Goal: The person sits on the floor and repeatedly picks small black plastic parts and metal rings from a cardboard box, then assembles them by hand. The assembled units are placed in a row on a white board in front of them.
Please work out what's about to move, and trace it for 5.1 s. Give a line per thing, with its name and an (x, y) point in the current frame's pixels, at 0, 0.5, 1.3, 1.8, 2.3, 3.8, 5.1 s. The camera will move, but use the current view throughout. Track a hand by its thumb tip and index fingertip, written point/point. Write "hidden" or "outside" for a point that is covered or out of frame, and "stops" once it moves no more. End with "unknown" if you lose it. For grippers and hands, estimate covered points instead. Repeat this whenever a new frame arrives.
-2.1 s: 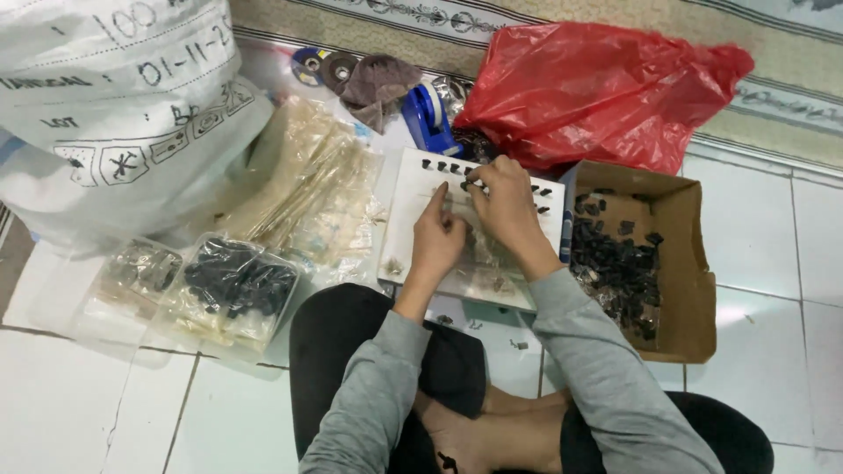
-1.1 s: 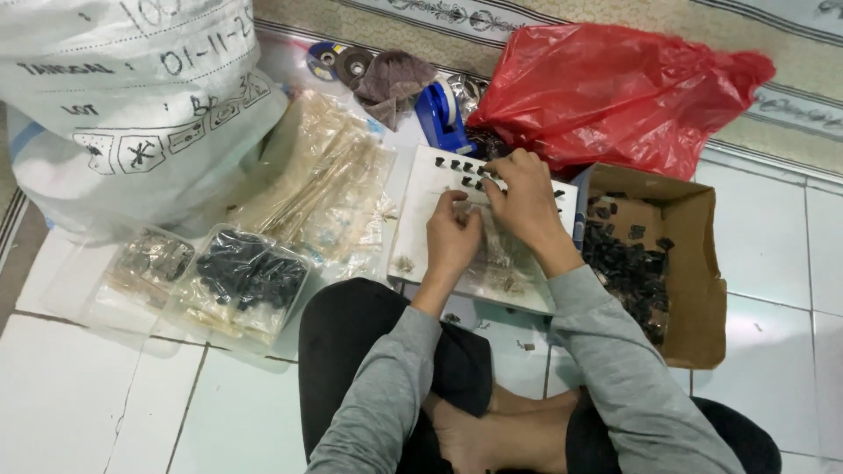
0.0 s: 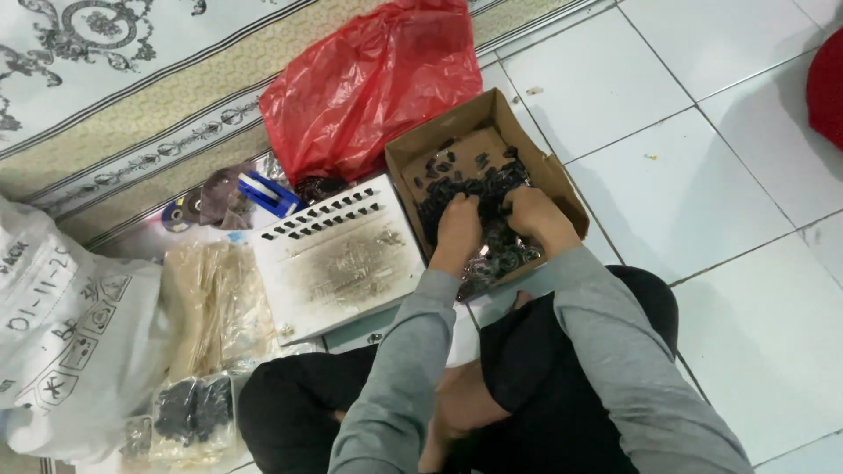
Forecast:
small black plastic clip: hidden hidden (500, 195) (487, 191) (471, 186) (342, 266) (348, 267)
small metal ring: hidden hidden hidden hidden (404, 230) (352, 268) (358, 269)
left hand: (470, 216)/(474, 206) (480, 212)/(484, 209) (492, 203)/(492, 208) (485, 214)/(490, 213) (396, 229)/(404, 227) (354, 266)/(353, 258) (358, 269)/(360, 260)
right hand: (510, 219)/(505, 209) (505, 213)/(501, 203) (498, 196)/(496, 193) (501, 208)/(501, 215) (473, 195)/(470, 189) (356, 262)/(351, 260) (366, 263)/(357, 259)

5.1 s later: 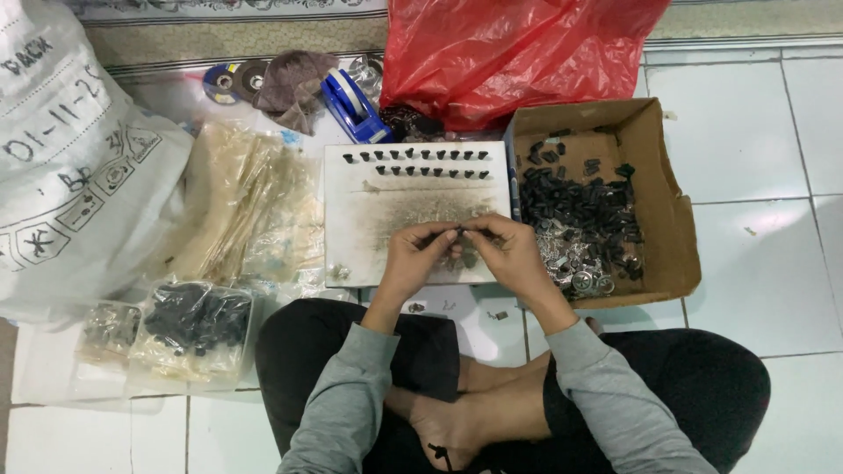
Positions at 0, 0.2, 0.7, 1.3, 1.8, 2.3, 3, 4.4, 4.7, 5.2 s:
small black plastic clip: (460, 230) (464, 222) (462, 226) (375, 174) stops
left hand: (458, 234)/(462, 225) (457, 229)/(461, 220) (457, 229)/(459, 219) (363, 215)/(344, 181) (362, 208)/(347, 174) (358, 208)/(338, 174) (488, 290)/(496, 267) (593, 232)/(582, 228) (585, 236)/(584, 232) (579, 237)/(578, 231)
right hand: (468, 231)/(462, 223) (470, 227)/(467, 214) (463, 231)/(461, 220) (372, 179)/(369, 172) (366, 173)/(362, 169) (366, 177)/(355, 164) (516, 285)/(522, 277) (616, 243)/(603, 248) (619, 241)/(608, 239) (600, 246)/(589, 245)

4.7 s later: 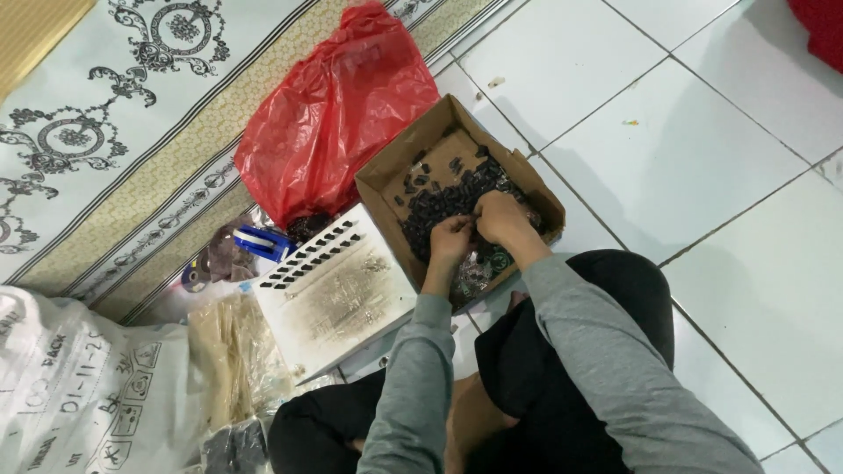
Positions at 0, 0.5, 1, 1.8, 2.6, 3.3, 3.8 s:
small black plastic clip: hidden hidden hidden (462, 213) (402, 248) (340, 281) (332, 286)
small metal ring: hidden hidden hidden (457, 219) (333, 312) (333, 290) (330, 290)
left hand: (470, 224)/(472, 220) (470, 226)/(470, 221) (474, 226)/(478, 228) (459, 222)/(460, 217) (330, 313)/(336, 305) (332, 294)/(333, 286) (329, 293)/(329, 286)
right hand: (481, 217)/(479, 218) (484, 226)/(481, 228) (486, 216)/(487, 213) (464, 212)/(462, 209) (405, 255)/(402, 245) (343, 279)/(340, 274) (334, 285)/(333, 281)

